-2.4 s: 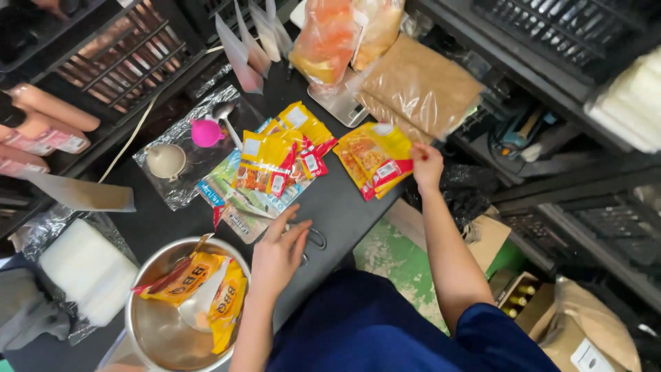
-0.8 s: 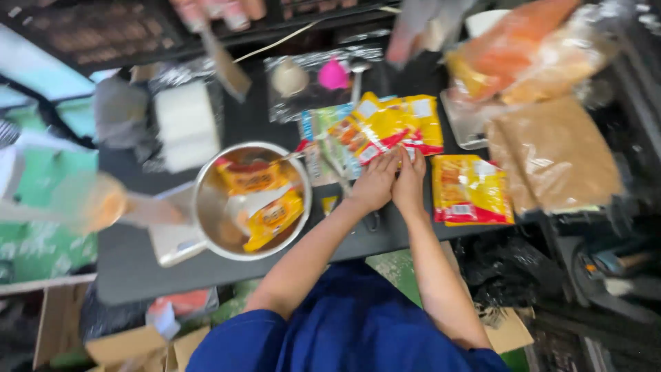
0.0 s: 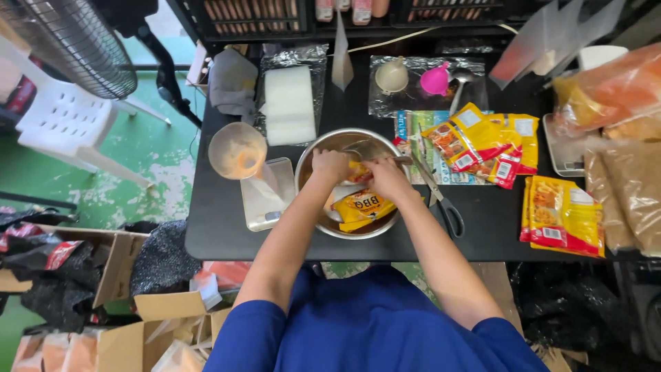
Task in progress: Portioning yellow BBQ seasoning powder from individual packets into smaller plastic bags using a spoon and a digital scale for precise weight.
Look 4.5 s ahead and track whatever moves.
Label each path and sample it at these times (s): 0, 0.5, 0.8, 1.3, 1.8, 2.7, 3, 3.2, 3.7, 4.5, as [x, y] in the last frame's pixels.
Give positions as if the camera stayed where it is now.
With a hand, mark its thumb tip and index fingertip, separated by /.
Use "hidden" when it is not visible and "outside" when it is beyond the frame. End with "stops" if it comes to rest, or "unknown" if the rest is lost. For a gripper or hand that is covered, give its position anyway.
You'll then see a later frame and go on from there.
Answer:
yellow BBQ seasoning packet: [356, 172] [363, 161] [361, 168] [369, 169] [348, 160] [352, 165] [356, 168] [355, 168] [355, 170] [368, 168]
gray-handled scissors: [438, 196] [438, 196] [438, 196] [438, 196] [431, 197] [433, 181] [413, 168] [403, 171] [399, 172] [410, 158]
small red packet corner: hidden hidden hidden hidden hidden hidden hidden hidden [357, 156] [390, 125]
left hand: [354, 168]/[343, 165] [365, 191]/[353, 200] [359, 146]/[358, 153] [363, 164]/[357, 138] [347, 146]/[345, 148] [349, 155]/[348, 154] [351, 151]/[351, 148] [348, 150]/[349, 148] [355, 155]/[354, 152] [386, 128]/[390, 121]
right hand: [370, 180]/[361, 164] [375, 158]/[373, 153] [363, 186]/[351, 146] [371, 158]/[360, 151] [437, 198]/[440, 193] [428, 223]/[444, 176] [413, 208]/[421, 157] [400, 205]/[407, 158] [399, 197]/[404, 161] [419, 176]/[416, 147]

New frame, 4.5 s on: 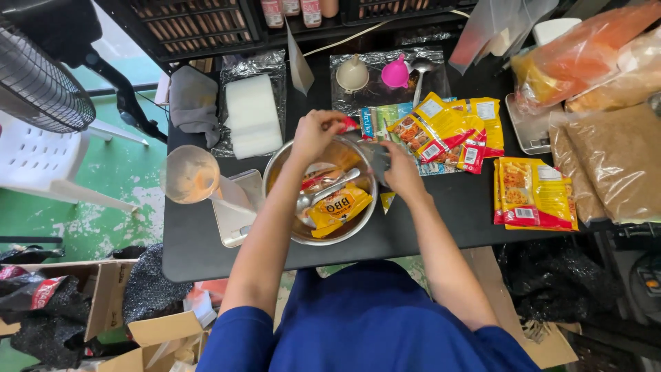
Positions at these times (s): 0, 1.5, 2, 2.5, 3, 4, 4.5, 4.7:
yellow BBQ seasoning packet: [333, 169] [294, 139] [210, 115] [184, 122] [167, 138] [191, 120] [194, 115] [209, 109]
gray-handled scissors: [372, 155] [400, 180] stops
left hand: [345, 128]/[347, 120] [262, 130]/[279, 125] [144, 119]/[162, 113] [167, 136]/[177, 139] [166, 149]/[177, 150] [163, 149]/[164, 138] [206, 184]/[132, 135] [227, 193]/[149, 143]
right hand: [384, 172]/[377, 143] [309, 128]/[293, 152] [224, 108]/[238, 100] [200, 125]/[217, 83] [196, 143]/[207, 85] [209, 121]/[232, 85] [213, 114]/[235, 83] [229, 106]/[252, 81]

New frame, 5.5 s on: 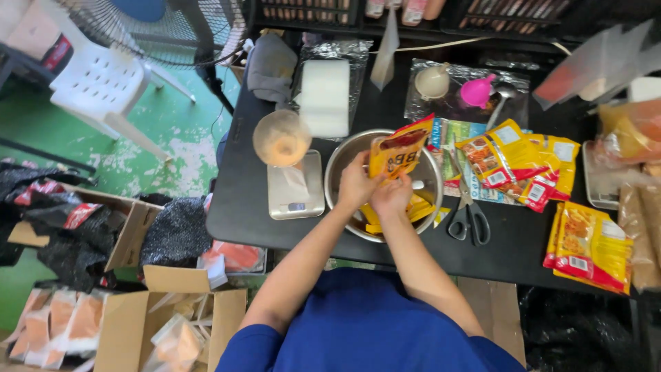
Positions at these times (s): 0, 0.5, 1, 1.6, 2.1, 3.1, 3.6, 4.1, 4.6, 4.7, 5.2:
yellow BBQ seasoning packet: [399, 151] [379, 156] [385, 156] stops
left hand: [385, 177]/[373, 151] [357, 166]/[348, 147] [302, 182]/[243, 162] [274, 143]/[275, 141] [238, 169]/[248, 149] [234, 178]/[247, 155] [252, 177]/[251, 148] [251, 173]/[252, 145] [307, 191]/[252, 138] [312, 192]/[255, 136] [310, 186]/[253, 132]
right hand: [403, 162]/[387, 156] [376, 171]/[373, 157] [350, 110]/[347, 97] [340, 162]/[336, 155] [309, 141]/[303, 136] [321, 132]/[314, 126] [310, 138]/[304, 133] [314, 135]/[306, 132] [315, 134]/[308, 132] [314, 137]/[308, 136] [307, 137]/[303, 136]

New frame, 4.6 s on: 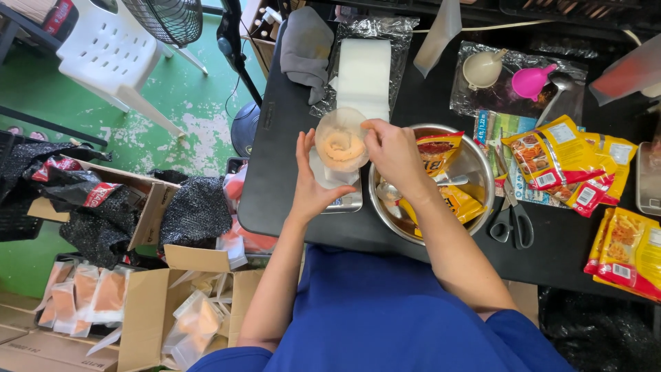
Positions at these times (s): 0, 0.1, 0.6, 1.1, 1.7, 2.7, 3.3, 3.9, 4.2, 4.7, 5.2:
empty frosted plastic pouch: hidden hidden hidden hidden hidden [361, 84] [363, 109] [365, 76] [366, 73] [365, 75] [373, 106]
left hand: [358, 191]/[300, 131] [361, 191]/[302, 128] [358, 184]/[300, 124] [352, 191]/[286, 130] [312, 174]/[279, 131] [357, 112]/[358, 98] [361, 103]/[357, 102] [368, 109]/[372, 94] [369, 100]/[372, 91] [367, 96]/[370, 90] [366, 107]/[366, 98]
right hand: [372, 130]/[361, 126] [369, 133]/[361, 131] [369, 137]/[361, 133] [385, 132]/[374, 125] [374, 136]/[366, 129] [378, 134]/[375, 135] [365, 106]/[378, 106] [368, 78]/[370, 91] [369, 71]/[367, 83] [372, 80]/[364, 86] [376, 111]/[390, 105]

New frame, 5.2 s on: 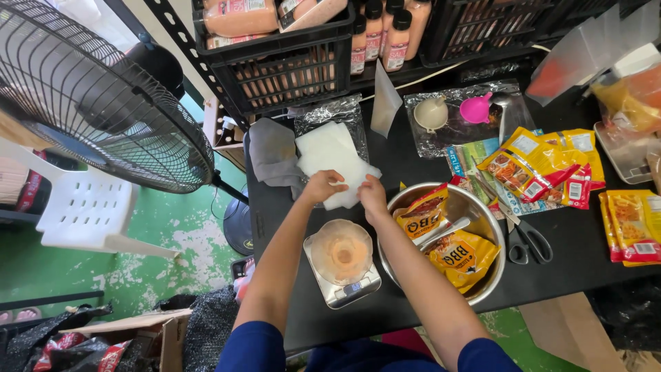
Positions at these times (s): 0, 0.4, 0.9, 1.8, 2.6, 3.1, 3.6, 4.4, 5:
empty frosted plastic pouch: [353, 180] [353, 179] [345, 154] [416, 119] [430, 211] [423, 213] [441, 202] [447, 228] [467, 223]
left hand: [349, 189]/[345, 179] [356, 192]/[347, 184] [348, 181]/[350, 175] [422, 159]/[424, 159] [470, 252]/[469, 252] [459, 258]/[457, 258] [469, 245]/[475, 241] [466, 230]/[441, 209] [412, 231]/[421, 230]
right hand: [359, 187]/[369, 175] [358, 189]/[371, 179] [346, 167]/[344, 171] [424, 145]/[416, 154] [467, 238]/[463, 241] [456, 249]/[447, 245] [465, 235]/[453, 234] [484, 270]/[476, 243] [535, 258]/[523, 220]

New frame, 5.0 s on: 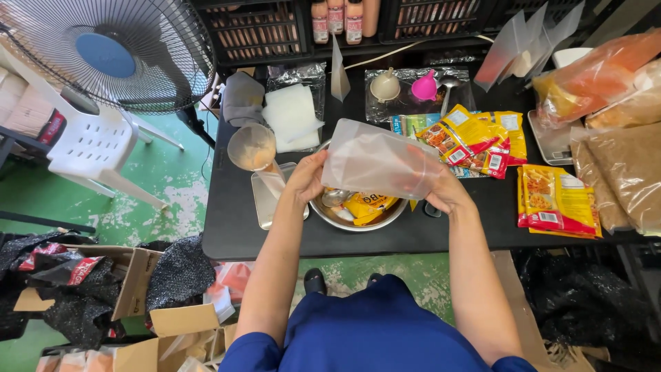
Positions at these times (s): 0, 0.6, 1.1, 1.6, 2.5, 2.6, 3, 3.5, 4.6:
large translucent funnel: [252, 147] [252, 147] [252, 147] [252, 147] [252, 147] [252, 147] [252, 147] [262, 134] [220, 179]
empty frosted plastic pouch: [380, 159] [380, 162] [379, 164] [381, 163] [383, 161] [386, 180] [297, 217] [252, 197] [225, 201]
metal spoon: [335, 196] [335, 196] [335, 196] [335, 196] [335, 196] [335, 196] [335, 196] [335, 196] [358, 194]
left hand: [327, 152]/[336, 154] [329, 153]/[339, 157] [330, 152]/[339, 157] [339, 152]/[345, 153] [331, 149]/[323, 151] [373, 187]/[347, 148] [323, 216]/[297, 180] [273, 207]/[220, 183] [248, 196]/[188, 182]
right hand: [410, 174]/[409, 146] [414, 176]/[410, 148] [412, 177]/[406, 150] [411, 175]/[407, 149] [410, 169]/[408, 148] [394, 181]/[390, 164] [308, 183]/[309, 176] [284, 153]/[278, 148] [378, 177]/[384, 169]

